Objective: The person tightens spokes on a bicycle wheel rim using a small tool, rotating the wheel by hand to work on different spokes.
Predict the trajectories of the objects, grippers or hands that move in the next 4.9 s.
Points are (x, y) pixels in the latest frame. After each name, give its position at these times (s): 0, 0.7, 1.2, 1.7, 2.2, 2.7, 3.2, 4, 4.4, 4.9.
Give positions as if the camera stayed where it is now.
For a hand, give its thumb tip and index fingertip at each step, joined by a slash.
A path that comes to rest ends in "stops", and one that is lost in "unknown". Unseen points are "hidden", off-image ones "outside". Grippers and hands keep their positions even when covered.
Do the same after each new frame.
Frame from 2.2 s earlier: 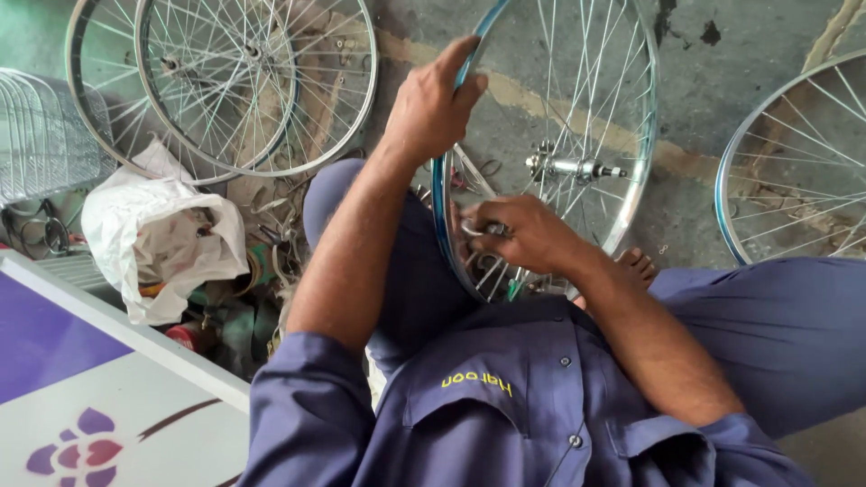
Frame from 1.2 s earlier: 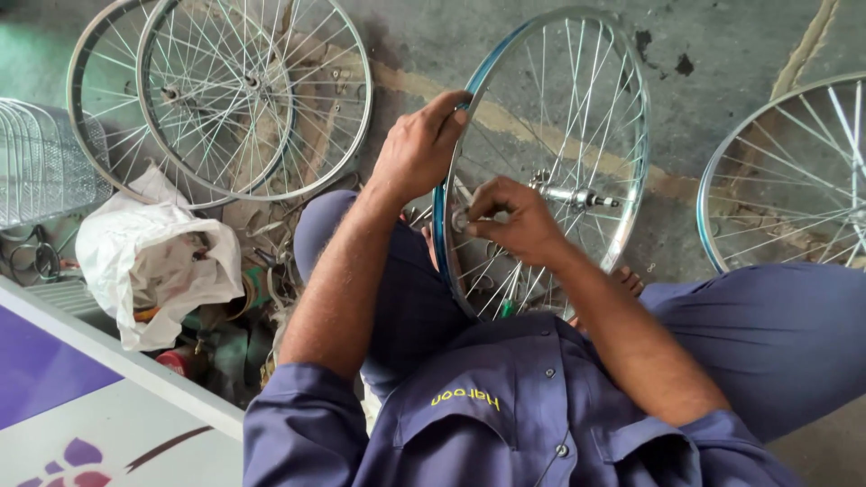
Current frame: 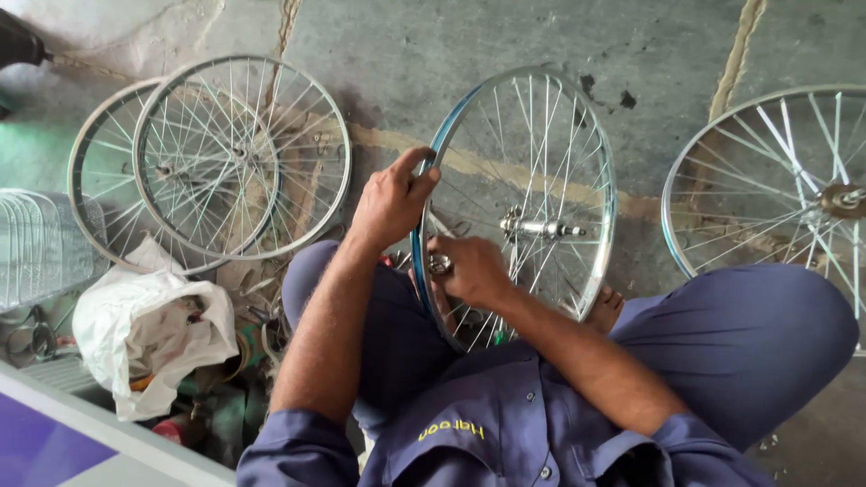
bicycle wheel with blue and chrome rim: (521, 219) (515, 227) (516, 222) (517, 220) (515, 224) (509, 221) (498, 225) (519, 218) stops
right hand: (426, 277)/(433, 256) (442, 266)/(439, 258) (439, 276)/(426, 249) (435, 275)/(446, 250) (436, 290)/(431, 263) (466, 278)/(457, 263) (434, 273)/(441, 243) (433, 274)/(437, 252) (437, 274)/(433, 243) (445, 265)/(441, 254)

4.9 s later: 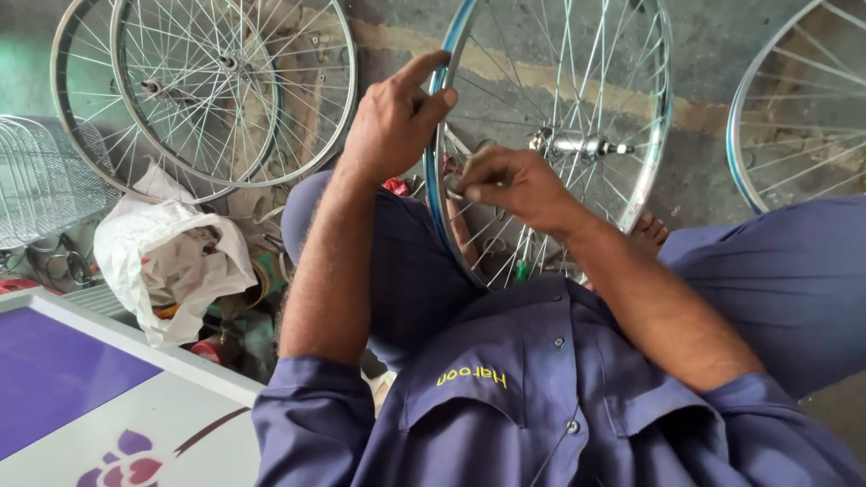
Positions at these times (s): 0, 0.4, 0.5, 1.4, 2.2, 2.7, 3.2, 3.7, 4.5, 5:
bicycle wheel with blue and chrome rim: (552, 138) (555, 136) (557, 139) (553, 142) (520, 148) (535, 127) (562, 123) (584, 111) (740, 95) (705, 108)
small round metal spoke wrench: (456, 185) (460, 184) (456, 184) (481, 190) (485, 197) (463, 180) (453, 117) (562, 89) outside outside
left hand: (449, 94)/(441, 53) (449, 92)/(440, 48) (454, 95)/(445, 52) (468, 97)/(474, 59) (466, 95)/(477, 52) (442, 89)/(420, 38) (453, 71)/(439, 37) (515, 92)/(484, 69) (680, 119)/(689, 93) (602, 187)/(591, 201)
right hand: (465, 197)/(460, 185) (462, 199)/(449, 167) (467, 198)/(460, 181) (475, 203)/(476, 182) (478, 214)/(468, 176) (473, 194)/(470, 176) (458, 127)/(453, 119) (551, 104)/(565, 72) outside outside

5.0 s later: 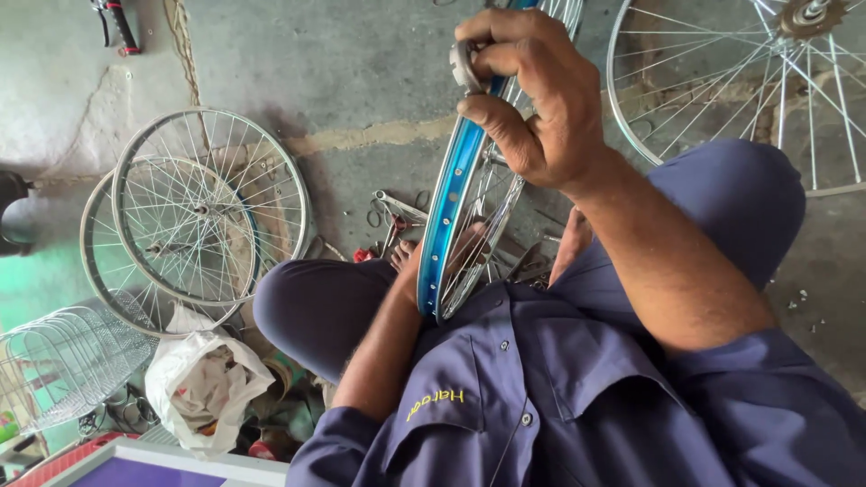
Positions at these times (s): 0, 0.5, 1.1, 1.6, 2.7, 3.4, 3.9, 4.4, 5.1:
bicycle wheel with blue and chrome rim: (487, 160) (494, 158) (511, 149) (530, 147) (500, 150) (433, 181) (403, 186) (409, 179) (412, 182)
small round metal spoke wrench: (464, 66) (489, 48) (540, 15) hidden outside (408, 181) (364, 221) (336, 223) (335, 228)
left hand: (478, 225)/(484, 234) (474, 214)/(473, 215) (491, 219)/(486, 205) (508, 240)/(496, 212) (444, 207)/(433, 172) (390, 253)/(347, 192) (297, 191)/(285, 169) (306, 139)/(285, 111) (311, 144)/(292, 117)
right hand: (458, 103)/(483, 72) (477, 91)/(501, 62) (532, 45)/(546, 25) (566, 21)/outside (510, 35)/(521, 11) (415, 196)/(416, 177) (371, 231)/(367, 214) (343, 221)/(337, 215) (339, 230)/(325, 205)

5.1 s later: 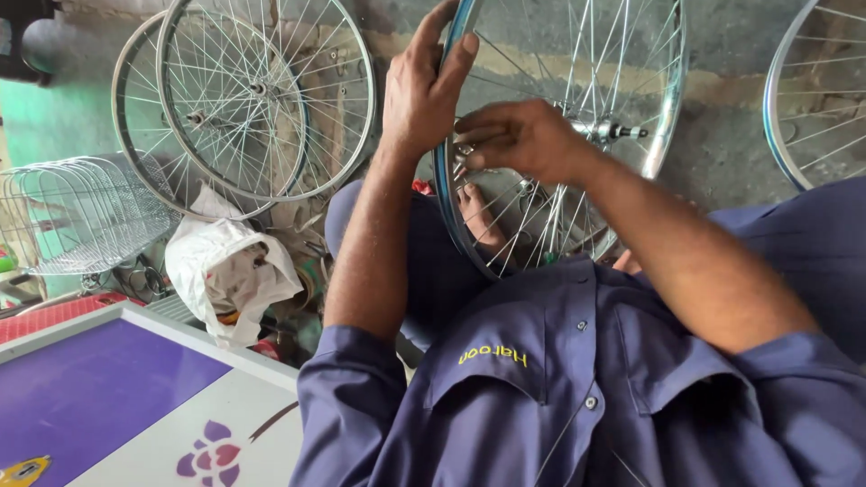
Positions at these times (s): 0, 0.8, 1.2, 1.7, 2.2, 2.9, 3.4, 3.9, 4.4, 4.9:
bicycle wheel with blue and chrome rim: (566, 124) (561, 126) (556, 132) (559, 129) (560, 135) (559, 142) (555, 134) (559, 132) (565, 134) (570, 136)
small round metal spoke wrench: (463, 154) (466, 195) (464, 196) (466, 192) (471, 197) (488, 170) (463, 160) (468, 167) (468, 167) (476, 167)
left hand: (469, 42)/(449, 0) (456, 97)/(429, 51) (454, 98)/(428, 58) (448, 85)/(436, 53) (452, 89)/(440, 56) (460, 78)/(452, 50) (458, 67)/(448, 36) (463, 70)/(456, 34) (466, 75)/(459, 41) (474, 68)/(466, 40)
right hand: (471, 157)/(456, 123) (469, 212)/(455, 195) (471, 218)/(471, 196) (464, 207)/(466, 183) (474, 215)/(459, 190) (489, 186)/(493, 167) (460, 177)/(458, 159) (462, 171)/(463, 153) (470, 194)/(479, 171) (470, 186)/(458, 144)

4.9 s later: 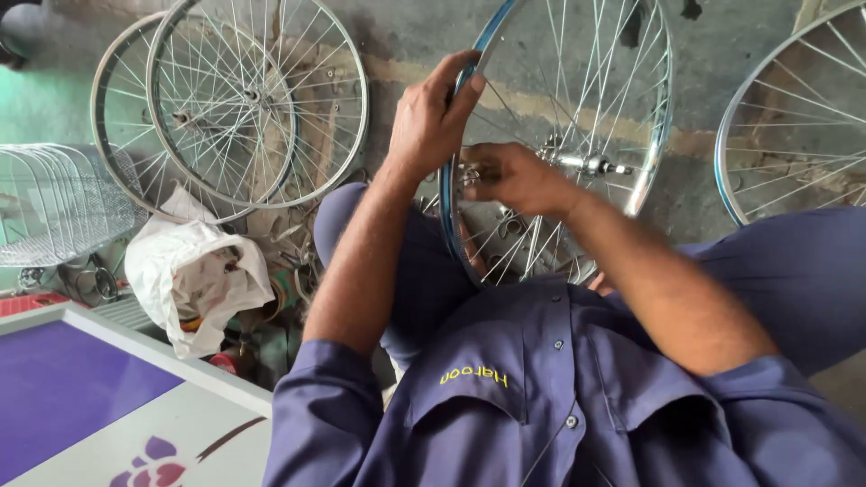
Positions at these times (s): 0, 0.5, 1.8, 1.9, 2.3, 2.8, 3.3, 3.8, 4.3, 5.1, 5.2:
small round metal spoke wrench: (470, 176) (482, 217) (467, 196) (466, 196) (465, 196) (461, 179) (462, 176) (489, 197) (461, 183) (465, 179) (470, 175)
left hand: (476, 83)/(469, 59) (484, 75)/(475, 39) (476, 90)/(468, 62) (479, 91)/(471, 64) (479, 93)/(472, 63) (474, 92)/(467, 67) (477, 89)/(470, 63) (488, 70)/(480, 35) (462, 85)/(464, 65) (467, 87)/(466, 63) (470, 85)/(467, 59)
right hand: (463, 192)/(453, 153) (486, 225)/(480, 208) (469, 218)/(464, 190) (459, 199)/(461, 193) (466, 212)/(454, 193) (456, 203)/(454, 169) (465, 194)/(466, 187) (492, 211)/(489, 191) (474, 196)/(466, 182) (470, 199)/(478, 177) (458, 194)/(468, 160)

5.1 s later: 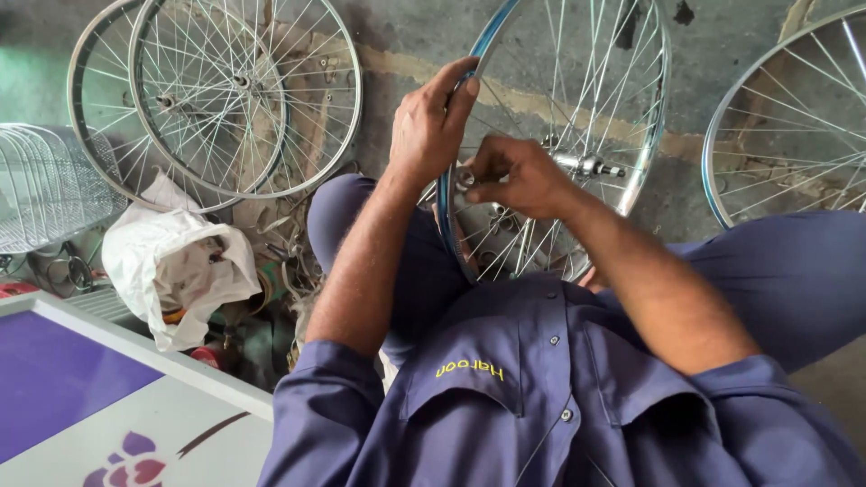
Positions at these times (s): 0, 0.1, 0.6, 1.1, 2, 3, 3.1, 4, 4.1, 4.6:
small round metal spoke wrench: (465, 177) (469, 174) (463, 177) (466, 184) (483, 181) (471, 196) (466, 194) (470, 197) (464, 186) (465, 203)
left hand: (472, 85)/(470, 62) (475, 84)/(472, 57) (478, 83)/(473, 55) (474, 90)/(472, 65) (474, 107)/(464, 73) (481, 111)/(472, 78) (480, 108)/(471, 74) (482, 108)/(473, 81) (481, 102)/(473, 73) (506, 64)/(489, 27)
right hand: (470, 198)/(478, 175) (456, 193)/(467, 158) (465, 193)/(474, 181) (464, 205)/(451, 168) (485, 202)/(491, 185) (457, 214)/(457, 188) (469, 206)/(458, 185) (462, 211)/(466, 196) (463, 194)/(465, 170) (458, 220)/(471, 200)

